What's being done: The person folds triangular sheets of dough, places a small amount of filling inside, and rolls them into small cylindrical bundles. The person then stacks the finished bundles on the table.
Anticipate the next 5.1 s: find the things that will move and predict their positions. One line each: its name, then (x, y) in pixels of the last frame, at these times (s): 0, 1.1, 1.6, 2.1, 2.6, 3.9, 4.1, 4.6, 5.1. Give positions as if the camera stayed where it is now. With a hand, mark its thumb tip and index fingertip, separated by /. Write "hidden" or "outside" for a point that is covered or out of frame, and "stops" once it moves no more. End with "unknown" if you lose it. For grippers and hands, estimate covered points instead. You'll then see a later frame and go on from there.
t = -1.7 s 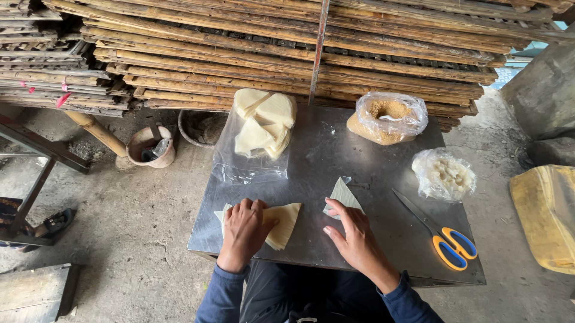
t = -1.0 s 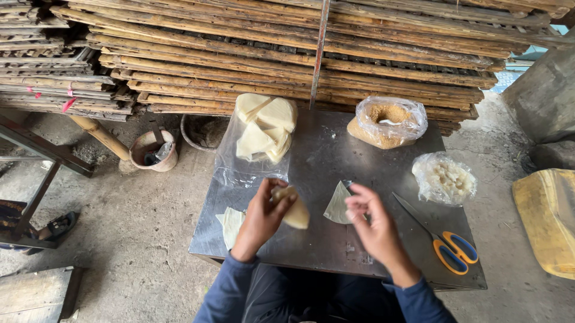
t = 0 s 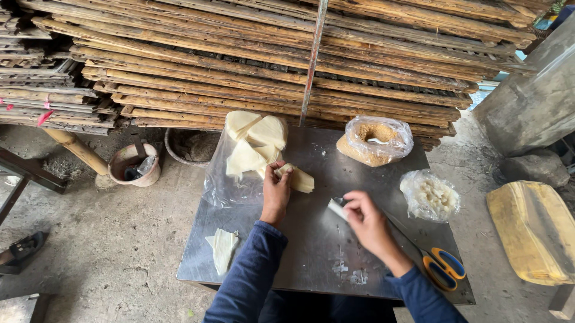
stack of triangular dough sheets: (299, 179) (310, 179) (308, 178) (311, 184) (297, 187) (286, 183) (287, 184) (288, 184) (296, 173)
triangular dough sheet: (339, 209) (357, 190) stops
triangular dough sheet: hidden hidden hidden hidden (331, 140) (311, 149) (310, 152) stops
left hand: (290, 169)/(285, 164) (295, 168)/(300, 166) (297, 173)/(304, 165) (304, 177)/(303, 170) (287, 176)/(286, 172) (275, 170)/(274, 166) (276, 171)/(276, 167) (276, 170)/(276, 167) (288, 174)/(288, 163)
right hand: (346, 211)/(347, 197) (325, 187)/(327, 166) (313, 180)/(318, 162) (320, 176)/(320, 162) (344, 132)/(348, 119) (317, 163)/(303, 147) (316, 171)/(302, 153) (312, 173)/(302, 155) (301, 179)/(303, 157)

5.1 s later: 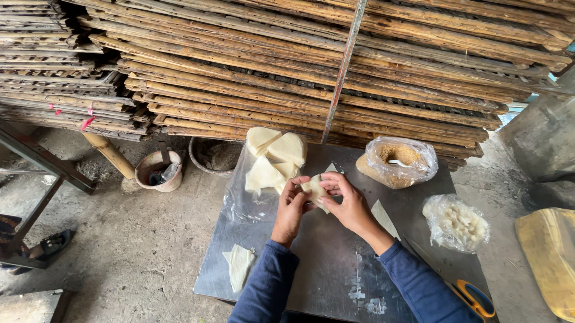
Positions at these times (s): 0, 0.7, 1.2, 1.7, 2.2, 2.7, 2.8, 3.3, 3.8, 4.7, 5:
stack of triangular dough sheets: (315, 191) (320, 203) (317, 208) (317, 208) (317, 208) (318, 206) (318, 203) (324, 197) (325, 202) (323, 202) (320, 205)
triangular dough sheet: hidden hidden (341, 153) (325, 177) stops
left hand: (307, 192)/(308, 180) (316, 191)/(311, 184) (311, 190)/(308, 187) (310, 190)/(307, 188) (309, 189)/(307, 187) (307, 188)/(307, 187) (306, 187)/(308, 186) (317, 196)/(317, 181) (321, 194)/(317, 185) (319, 195)/(314, 185) (316, 196)/(311, 188)
right hand: (321, 198)/(324, 175) (327, 202)/(330, 179) (349, 155)/(353, 140) (339, 190)/(325, 170) (336, 194)/(323, 173) (333, 191)/(330, 174) (334, 185)/(337, 171) (330, 195)/(336, 177) (329, 200)/(334, 180) (334, 196)/(336, 181) (337, 189)/(340, 176)

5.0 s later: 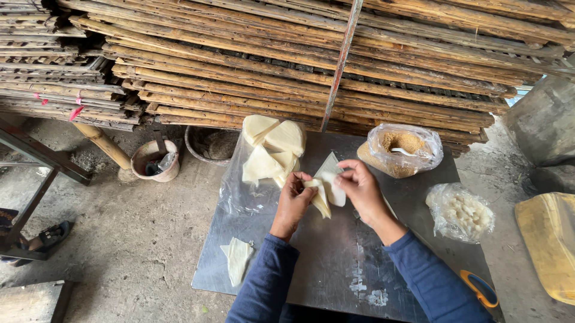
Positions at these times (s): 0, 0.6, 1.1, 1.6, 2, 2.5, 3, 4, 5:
stack of triangular dough sheets: (319, 196) (312, 191) (289, 182) (293, 182) (295, 183) (298, 182) (305, 182) (321, 187) (325, 190)
triangular dough sheet: (334, 188) (336, 155) (362, 154) (329, 168) (325, 168) (327, 170) (321, 167) stops
left hand: (315, 186)/(310, 178) (302, 182)/(297, 175) (279, 174)/(272, 169) (282, 175)/(276, 169) (285, 176)/(278, 169) (287, 175)/(281, 168) (296, 177)/(290, 169) (320, 188)/(312, 175) (322, 189)/(316, 176)
right hand: (336, 179)/(339, 165) (348, 150)/(354, 135) (368, 148)/(372, 132) (343, 161)/(337, 147) (335, 189)/(321, 172) (331, 194)/(317, 176) (335, 182)/(337, 168) (328, 189)/(332, 170) (329, 190)/(333, 175)

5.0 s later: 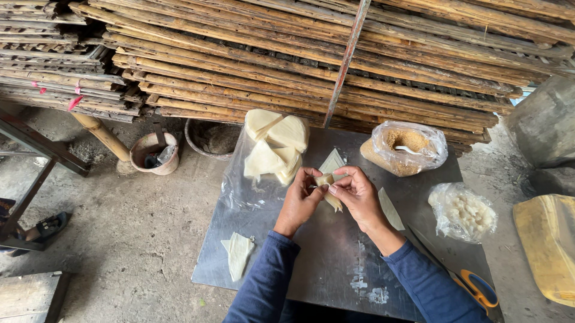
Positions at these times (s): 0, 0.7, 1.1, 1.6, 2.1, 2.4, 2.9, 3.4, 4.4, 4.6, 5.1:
stack of triangular dough sheets: (328, 188) (328, 191) (331, 193) (329, 192) (330, 194) (314, 188) (302, 181) (300, 179) (303, 181) (305, 182) (317, 183)
triangular dough sheet: hidden hidden hidden hidden (339, 186) (345, 182) (347, 158) (349, 154) (333, 175) (334, 174) (329, 171)
left hand: (325, 188)/(320, 174) (326, 185)/(319, 174) (330, 189)/(325, 175) (329, 189)/(321, 175) (326, 185)/(316, 174) (308, 177)/(300, 168) (290, 171)/(282, 164) (290, 171)/(283, 164) (293, 172)/(285, 164) (295, 172)/(287, 165) (312, 176)/(303, 166)
right hand: (333, 188)/(336, 174) (334, 187)/(340, 172) (336, 185)/(343, 176) (333, 191)/(342, 177) (338, 191)/(347, 175) (353, 179)/(361, 162) (358, 153)/(369, 137) (360, 150)/(368, 133) (333, 196)/(320, 177) (332, 196)/(320, 177) (328, 186)/(338, 165)

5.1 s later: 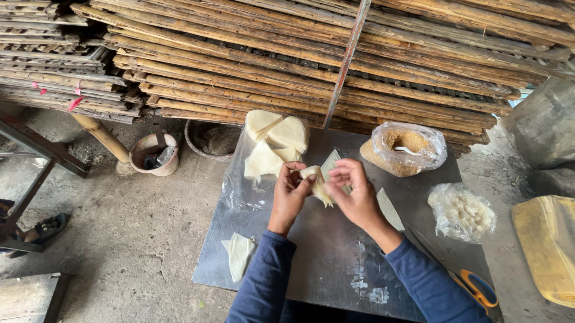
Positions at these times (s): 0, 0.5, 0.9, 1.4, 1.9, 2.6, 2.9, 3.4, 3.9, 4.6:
stack of triangular dough sheets: (317, 184) (315, 188) (304, 184) (305, 184) (306, 184) (325, 186) (323, 189) (324, 191) (298, 177) (299, 177)
triangular dough sheet: hidden (343, 180) (330, 182) (333, 176) (334, 178) (327, 195) (327, 195) (327, 195) (327, 195) hidden
triangular dough sheet: hidden hidden hidden hidden hidden hidden hidden (336, 190) (366, 167) (333, 187)
left hand: (313, 177)/(304, 167) (312, 177)/(307, 169) (299, 171)/(293, 166) (299, 171)/(292, 167) (300, 171)/(294, 167) (319, 185)/(316, 170) (322, 187)/(316, 174) (320, 185)/(312, 174) (291, 170)/(282, 165) (290, 171)/(282, 165)
right hand: (328, 187)/(338, 166) (345, 171)/(353, 153) (340, 175)/(339, 158) (328, 199)/(318, 180) (326, 202)/(324, 186) (331, 187)/(341, 168) (329, 192)/(338, 172) (343, 183)/(349, 171) (376, 155)/(384, 145) (325, 212)/(315, 198)

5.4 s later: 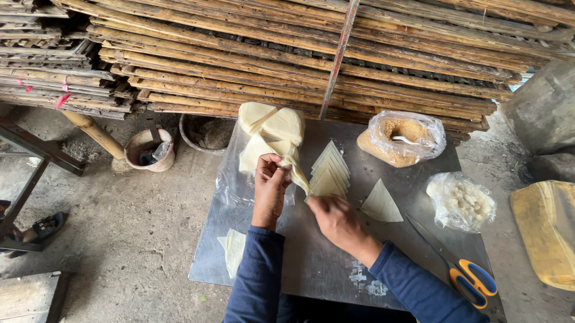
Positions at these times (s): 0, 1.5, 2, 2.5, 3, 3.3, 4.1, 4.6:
stack of triangular dough sheets: (296, 171) (324, 181) (323, 181) (322, 185) (314, 177) (296, 170) stops
triangular dough sheet: (328, 184) (325, 200) (325, 200) (325, 200) (325, 200) (325, 200) hidden hidden
triangular dough sheet: hidden hidden hidden (333, 181) (336, 175) (361, 168) (326, 190) (324, 192)
left hand: (288, 166)/(279, 159) (320, 183)/(317, 169) (321, 183)/(317, 170) (320, 182)/(314, 170) (305, 173)/(298, 162) (287, 165)/(281, 158) stops
right hand: (318, 203)/(313, 196) (328, 183)/(337, 168) (330, 184)/(336, 170) (335, 180)/(343, 171) (344, 176)/(352, 163) (369, 156)/(379, 143) (319, 212)/(307, 197) (316, 216)/(303, 204)

